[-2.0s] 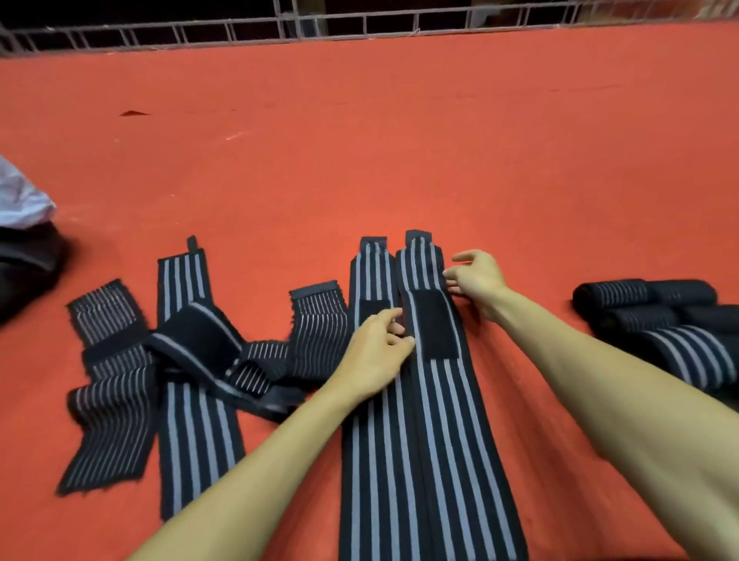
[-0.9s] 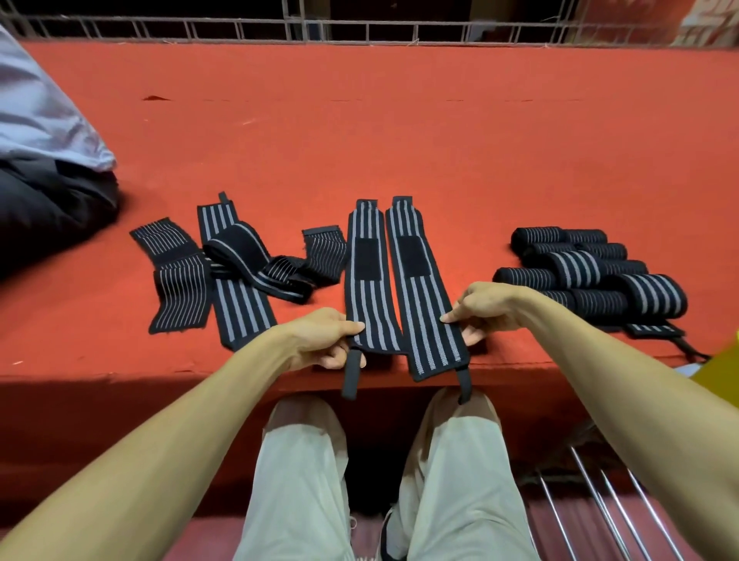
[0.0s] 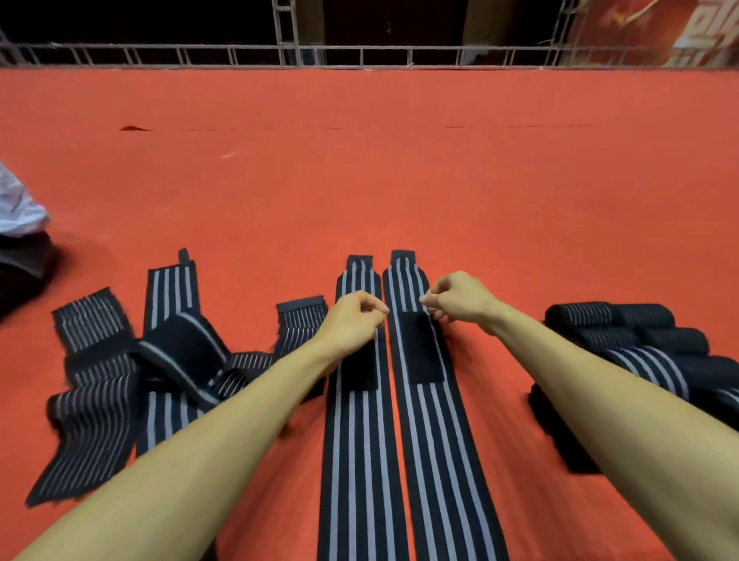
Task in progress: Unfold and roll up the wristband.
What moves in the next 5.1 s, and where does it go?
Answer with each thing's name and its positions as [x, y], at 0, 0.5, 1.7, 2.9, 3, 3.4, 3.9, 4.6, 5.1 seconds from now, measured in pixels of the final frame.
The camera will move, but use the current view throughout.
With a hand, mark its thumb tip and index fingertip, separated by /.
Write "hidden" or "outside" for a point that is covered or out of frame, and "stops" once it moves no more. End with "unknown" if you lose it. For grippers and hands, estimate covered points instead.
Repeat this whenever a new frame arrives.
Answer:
black wrist wrap with wide grey stripes: [361, 411] [361, 411] [348, 425] [352, 447] [350, 472] hidden [436, 460] [428, 456] [423, 449]
black wrist wrap with wide grey stripes: [435, 405] [430, 405] [383, 386] [389, 394] [398, 404] [495, 519] [439, 438] [429, 449] [426, 442]
left hand: [378, 312]/[387, 312] [372, 293]/[380, 297] [342, 275]/[340, 280] [367, 190]/[371, 208] [371, 166]/[386, 174] outside/[611, 54] [396, 218]/[411, 227] [389, 306]/[399, 293] [387, 312]/[403, 302]
right hand: [422, 297]/[428, 308] [408, 260]/[415, 262] [366, 270]/[370, 270] [396, 202]/[404, 193] [411, 178]/[422, 169] unknown

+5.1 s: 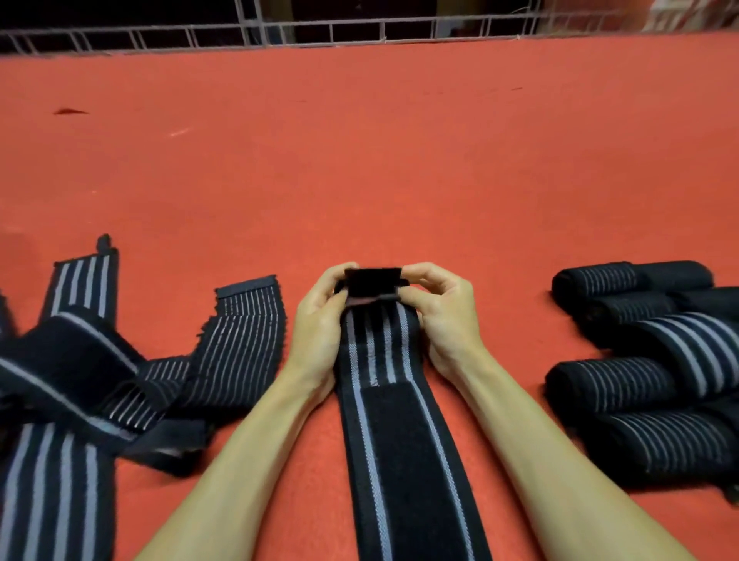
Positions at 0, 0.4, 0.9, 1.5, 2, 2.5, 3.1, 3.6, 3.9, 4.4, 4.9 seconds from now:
black wrist wrap with wide grey stripes: [406, 463] [412, 449] [408, 444] [403, 428] [401, 411] [400, 401] [396, 391] [394, 383] [390, 367] [391, 350] [394, 339]
black wrist wrap with wide grey stripes: [409, 457] [415, 443] [411, 438] [405, 422] [403, 405] [400, 394] [396, 385] [394, 377] [390, 361] [391, 350] [394, 339]
left hand: [351, 291]/[370, 276] [378, 309]/[374, 269] [363, 311]/[367, 272] [373, 277]/[371, 286] [378, 304]/[366, 275] [387, 293]/[369, 270] [379, 309]/[363, 266] [392, 297]/[370, 263] [367, 281]/[366, 277] [385, 307]/[364, 259] [388, 322]/[372, 262]
right hand: [392, 295]/[386, 276] [415, 288]/[391, 274] [380, 281]/[377, 287] [378, 293]/[383, 280] [398, 257]/[383, 286] [390, 297]/[388, 277] [403, 260]/[394, 272] [386, 276]/[393, 271] [389, 299]/[391, 267] [405, 255]/[396, 260] [400, 266]/[410, 263]

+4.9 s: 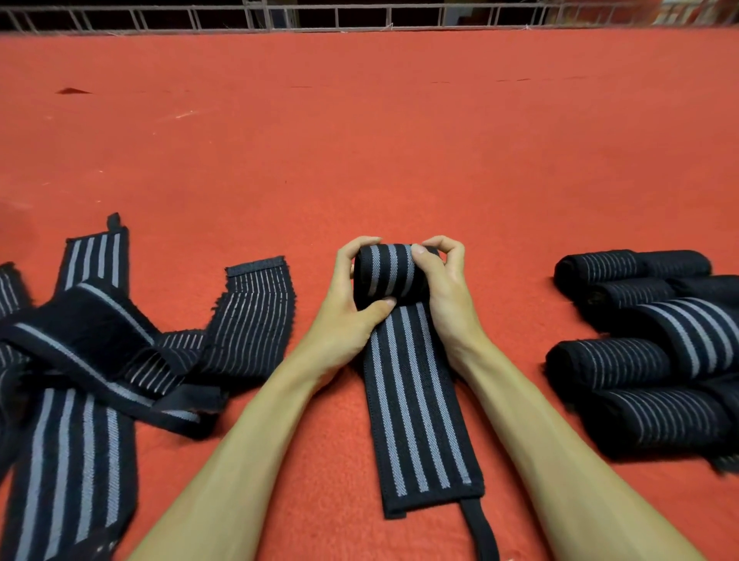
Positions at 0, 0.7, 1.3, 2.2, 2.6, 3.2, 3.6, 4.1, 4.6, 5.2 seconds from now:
black wrist wrap with wide grey stripes: [402, 318] [385, 306] [387, 286] [385, 273] [425, 274] [565, 294] [556, 308] [566, 305] stops
black wrist wrap with wide grey stripes: [402, 318] [385, 306] [387, 286] [385, 273] [425, 274] [565, 294] [556, 308] [566, 305] stops
black pinstriped elastic band: [246, 335] [246, 335] [246, 335] [246, 335] [246, 335] [246, 335] [246, 335] [246, 335] [222, 332] [332, 326]
black wrist wrap with grey stripes and velcro patch: [83, 333] [83, 333] [83, 333] [83, 333] [83, 333] [83, 333] [83, 333] [83, 333] [83, 333] [172, 351]
left hand: [397, 301]/[383, 243] [383, 265]/[379, 263] [393, 296]/[372, 227] [387, 286]/[365, 247] [429, 283]/[416, 247] [561, 296]/[547, 300] [564, 308]/[515, 291] [316, 328]/[336, 316] [213, 386]/[210, 351] [324, 381]/[311, 348]
right hand: [410, 248]/[419, 245] [392, 258]/[394, 232] [400, 257]/[402, 246] [396, 277]/[401, 247] [441, 274]/[441, 235] [614, 225]/[597, 244] [589, 243]/[577, 249] [399, 281]/[391, 283] [250, 332]/[273, 355] [372, 280]/[377, 281]

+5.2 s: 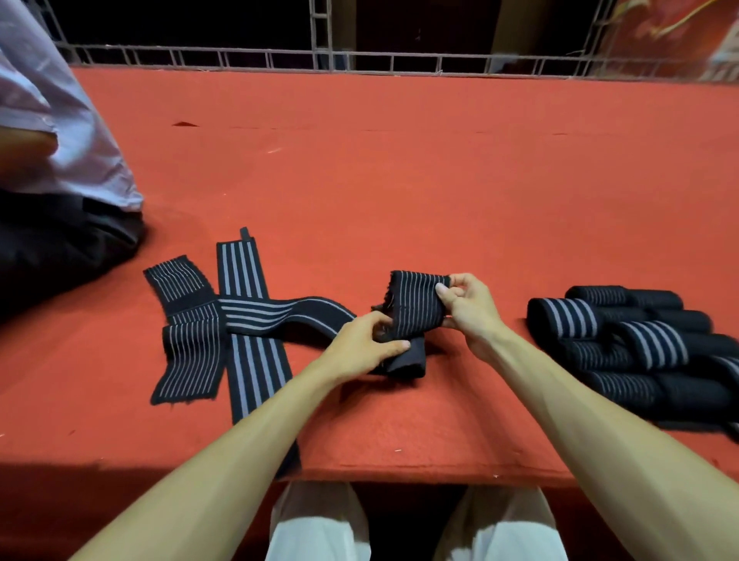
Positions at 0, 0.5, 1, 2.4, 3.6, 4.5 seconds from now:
black pinstriped elastic band: [413, 310] [420, 301] [446, 281] [551, 340] [475, 403] [483, 389]
black pinstriped elastic band: [191, 330] [191, 330] [191, 330] [191, 330] [191, 330] [186, 313]
black wrist wrap with grey stripes and velcro patch: [312, 317] [313, 319] [340, 332] [340, 332] [340, 332] [321, 321]
left hand: [406, 342]/[395, 324] [389, 329]/[384, 332] [415, 228]/[433, 255] [559, 287]/[569, 269] [449, 311]/[442, 313] [228, 336]/[224, 313]
right hand: [438, 285]/[443, 285] [457, 279]/[462, 274] [461, 253]/[456, 223] [595, 145]/[580, 145] [465, 276]/[473, 263] [340, 318]/[337, 320]

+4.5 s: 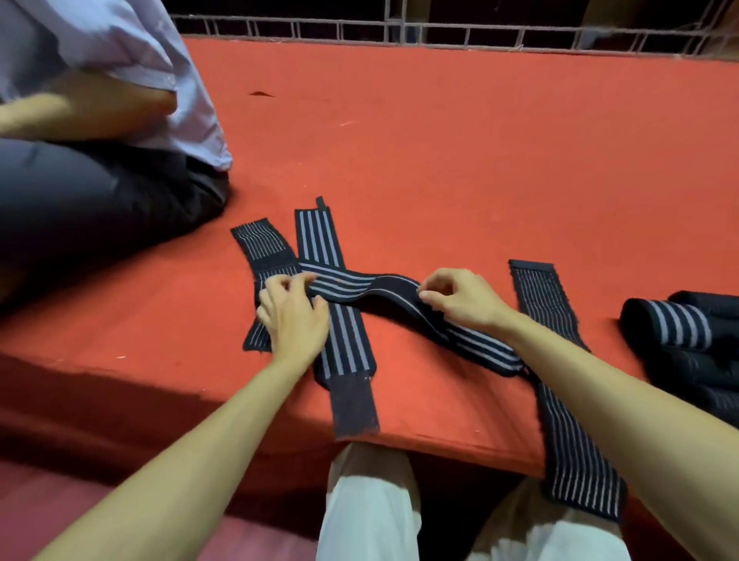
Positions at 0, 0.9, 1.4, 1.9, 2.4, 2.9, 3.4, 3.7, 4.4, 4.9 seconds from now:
black pinstriped elastic band: [566, 393] [566, 393] [566, 393] [566, 393] [566, 393] [566, 393] [566, 393] [566, 393] [580, 387] [578, 386]
black pinstriped elastic band: [271, 272] [301, 271] [297, 261] [315, 251] [427, 200] [524, 213] [524, 299] [470, 335] [466, 363] [468, 347]
black wrist wrap with grey stripes and velcro patch: [395, 295] [383, 305] stops
left hand: [314, 297]/[311, 275] [272, 272]/[284, 285] [252, 225]/[250, 237] [281, 208]/[279, 205] [415, 207]/[428, 189] [520, 250]/[539, 198] [556, 283]/[551, 273] [489, 315]/[489, 314] [477, 306]/[457, 307] [494, 368]/[483, 323]
right hand: [422, 293]/[419, 295] [334, 271]/[330, 273] [325, 247]/[326, 254] [336, 243]/[329, 247] [438, 178]/[434, 192] [609, 104]/[590, 104] [568, 152]/[568, 157] [514, 228]/[516, 231] [523, 272]/[526, 276] [547, 340]/[548, 334]

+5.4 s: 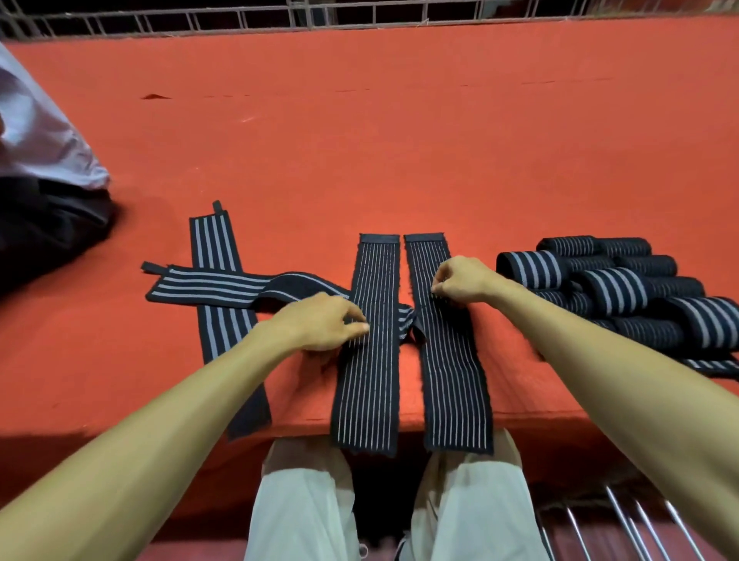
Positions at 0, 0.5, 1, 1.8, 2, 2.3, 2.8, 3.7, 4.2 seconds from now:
black pinstriped elastic band: [448, 345] [451, 352] [450, 327] [394, 323] [372, 319] [371, 334] [378, 326] [368, 311] [378, 337]
black pinstriped elastic band: [372, 344] [363, 361] [363, 361] [363, 361] [363, 361] [363, 361] [385, 354] [374, 335] [372, 346]
left hand: [370, 325]/[365, 320] [395, 264]/[404, 263] [432, 246]/[412, 238] [407, 284]/[413, 279] [381, 314]/[383, 310] [349, 251]/[349, 246] [362, 231]/[364, 231] [373, 211]/[377, 208] [384, 185]/[388, 196]
right hand: [436, 287]/[435, 295] [432, 236]/[439, 231] [442, 205]/[443, 202] [408, 184]/[412, 190] [400, 229]/[401, 230] [376, 257]/[380, 258] [384, 237]/[388, 237] [392, 216]/[396, 207] [409, 185]/[425, 187]

